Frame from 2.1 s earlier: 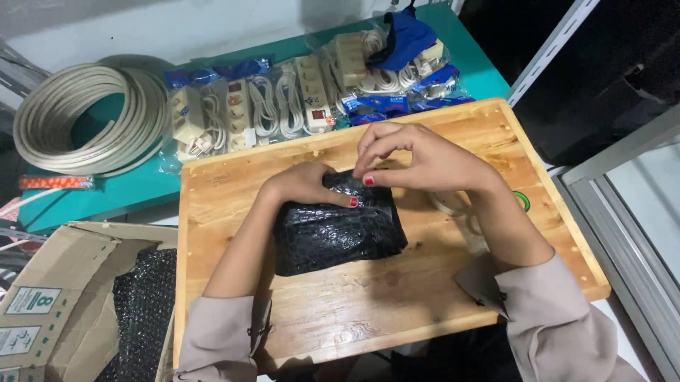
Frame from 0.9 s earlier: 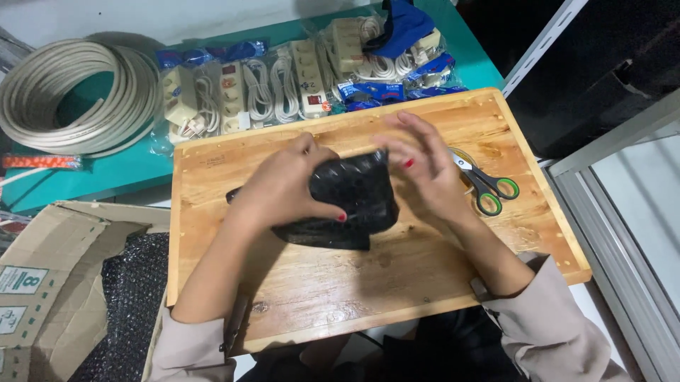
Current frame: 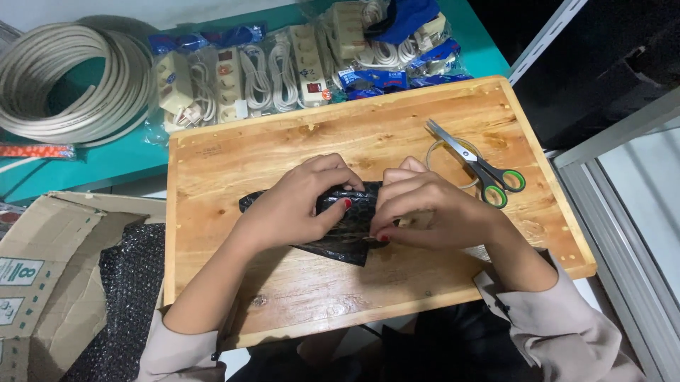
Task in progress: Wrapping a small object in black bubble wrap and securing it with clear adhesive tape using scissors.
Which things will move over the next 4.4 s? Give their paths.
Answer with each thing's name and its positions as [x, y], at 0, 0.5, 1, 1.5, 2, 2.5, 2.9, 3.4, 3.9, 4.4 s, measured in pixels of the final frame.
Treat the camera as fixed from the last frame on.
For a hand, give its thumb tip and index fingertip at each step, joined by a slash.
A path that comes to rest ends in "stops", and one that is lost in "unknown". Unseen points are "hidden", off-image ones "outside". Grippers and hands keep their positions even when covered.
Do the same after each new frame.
black bubble-wrapped package: [324, 221] [323, 221] [324, 221] [324, 225] [324, 229] [322, 238] [319, 249] [318, 253] stops
piece of clear tape: [372, 238] hidden hidden hidden hidden [367, 229] [361, 245] [366, 247] [367, 245] [362, 249]
left hand: [345, 205]/[356, 195] [344, 204]/[352, 196] [367, 238]/[362, 183] [365, 230]/[362, 192] [371, 230]/[357, 198] [371, 253]/[358, 223] [366, 265]/[353, 244] [365, 272]/[358, 250] [365, 272]/[361, 251] [363, 271]/[357, 259]
right hand: [372, 234]/[374, 239] [369, 219]/[375, 224] [369, 217]/[373, 220] [367, 216]/[375, 221] [368, 218]/[368, 219] [374, 224]/[374, 226] [367, 233]/[368, 243] [365, 233]/[373, 240] [368, 234]/[368, 239] [362, 241]/[361, 242]

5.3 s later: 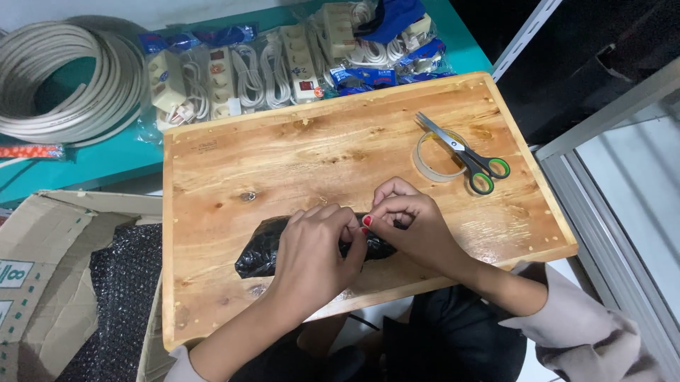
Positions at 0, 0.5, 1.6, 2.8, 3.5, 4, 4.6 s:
black bubble-wrapped package: [319, 242] [319, 242] [326, 233] [323, 185] [317, 199] [311, 206] [311, 206]
left hand: [356, 236]/[351, 236] [352, 229]/[355, 224] [362, 252]/[352, 208] [295, 220]/[286, 162] [265, 156]/[266, 166] outside outside
right hand: [367, 221]/[368, 228] [365, 227]/[370, 229] [367, 232]/[373, 203] [361, 232]/[344, 182] [342, 141]/[340, 150] outside outside

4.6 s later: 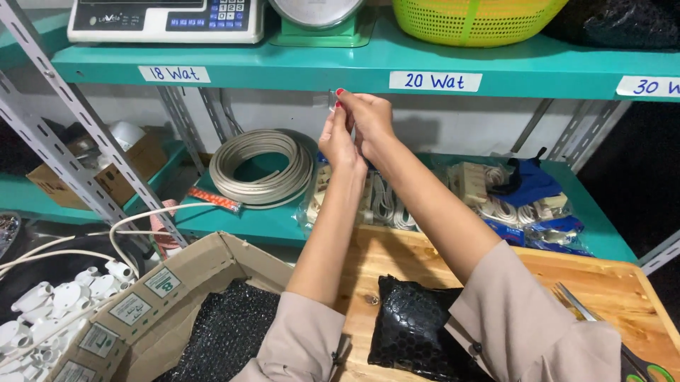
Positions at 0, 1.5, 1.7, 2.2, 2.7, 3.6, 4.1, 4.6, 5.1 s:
black bubble-wrapped package: [427, 331] [438, 333] [447, 346] [439, 332] [426, 327] [454, 348] [457, 358] stops
piece of clear tape: [333, 101] [462, 336] [482, 377] [494, 338] hidden hidden [446, 349] [435, 341] [444, 346]
left hand: [356, 94]/[341, 99] [411, 314]/[399, 283] [417, 350]/[411, 297] [424, 356]/[408, 315] [442, 376]/[444, 343] [445, 340]/[422, 304] [436, 334]/[418, 301] [416, 328]/[422, 287] [424, 334]/[425, 291]
right hand: [340, 92]/[339, 99] [464, 341]/[480, 344] [486, 365]/[508, 376] [507, 346]/[504, 352] [482, 307]/[481, 318] [468, 377]/[502, 377] [450, 347]/[467, 351] [439, 345]/[457, 339] [445, 354]/[454, 335]

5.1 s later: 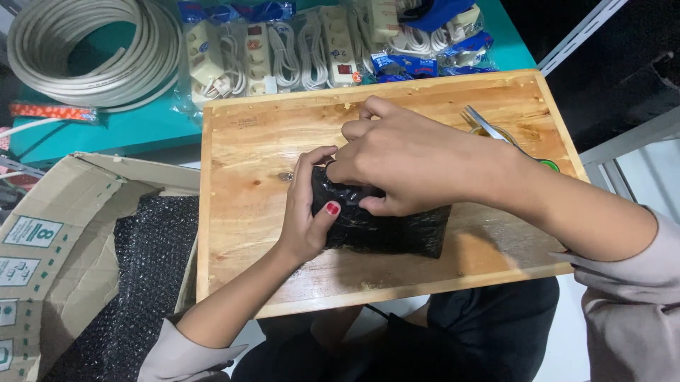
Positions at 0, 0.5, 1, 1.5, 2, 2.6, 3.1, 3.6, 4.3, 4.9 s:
black bubble-wrapped package: [378, 214] [386, 219] [403, 231] [413, 246] [417, 257] [415, 264] [415, 266] [418, 276] [365, 188] [356, 193]
piece of clear tape: [362, 204] [371, 206] [381, 209] [384, 234] [385, 242] [381, 248] [383, 248] [383, 262] hidden hidden
left hand: [334, 200]/[336, 151] [370, 226]/[356, 182] [378, 235]/[361, 222] [384, 273]/[352, 246] [392, 267]/[364, 241] [384, 273]/[366, 254] [384, 273]/[363, 256] [391, 287]/[369, 256] [336, 207]/[301, 177] [327, 183]/[327, 151]
right hand: [366, 210]/[372, 188] [371, 219]/[373, 191] [381, 226]/[396, 216] [387, 208]/[400, 215] [381, 220]/[393, 227] [369, 219]/[378, 231] [358, 226]/[377, 236] [377, 238]/[370, 239] [455, 146]/[397, 154] [398, 193]/[423, 143]

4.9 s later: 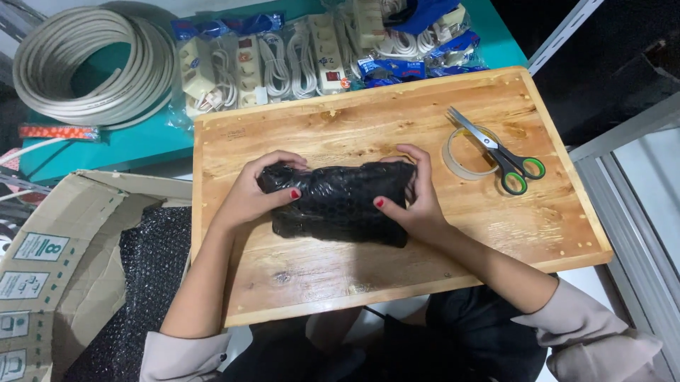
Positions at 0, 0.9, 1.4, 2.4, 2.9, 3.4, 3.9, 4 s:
piece of clear tape: hidden hidden outside [216, 10] [390, 99] [395, 118] [385, 115] [386, 122]
left hand: [305, 195]/[305, 163] outside outside [199, 11]/[212, 4] [382, 105]/[379, 101] [389, 124]/[371, 122] [379, 135]/[367, 111] [380, 159]/[352, 108]
right hand: [378, 200]/[402, 150] outside outside outside [386, 117]/[388, 64] [400, 118]/[390, 101] [399, 115]/[391, 109] [398, 116]/[392, 113]

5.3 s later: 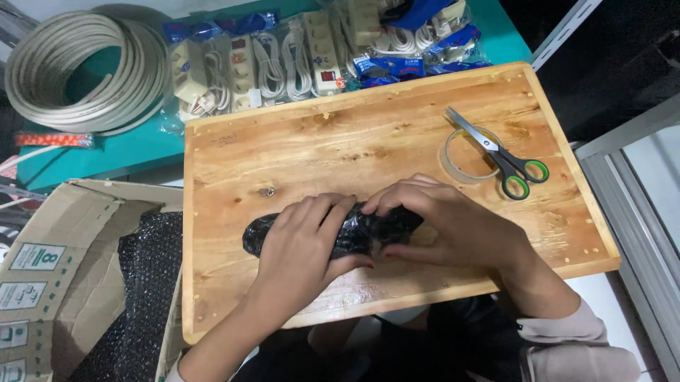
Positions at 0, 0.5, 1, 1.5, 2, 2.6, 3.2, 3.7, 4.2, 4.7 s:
black bubble-wrapped package: [334, 229] [335, 239] [333, 236] [330, 236] [330, 235] [327, 235] [325, 236] [326, 239] [332, 250] [327, 240]
piece of clear tape: [376, 246] [378, 252] [371, 245] [363, 239] [356, 232] [359, 236] [362, 240] [364, 243] [368, 250] hidden
left hand: [371, 263]/[355, 201] [355, 259]/[354, 222] [351, 247]/[351, 217] [356, 248]/[347, 219] [355, 244]/[347, 217] [355, 245]/[347, 217] [364, 264]/[347, 224] [369, 267]/[347, 230] [369, 279]/[349, 244] [366, 266]/[342, 223]
right hand: [381, 254]/[381, 221] [386, 258]/[385, 229] [388, 316]/[379, 262] [370, 258]/[373, 238] [366, 260]/[381, 238] [372, 253]/[376, 232] [362, 226]/[379, 226] [362, 224]/[379, 231] [372, 229]/[382, 201] [343, 284]/[347, 229]

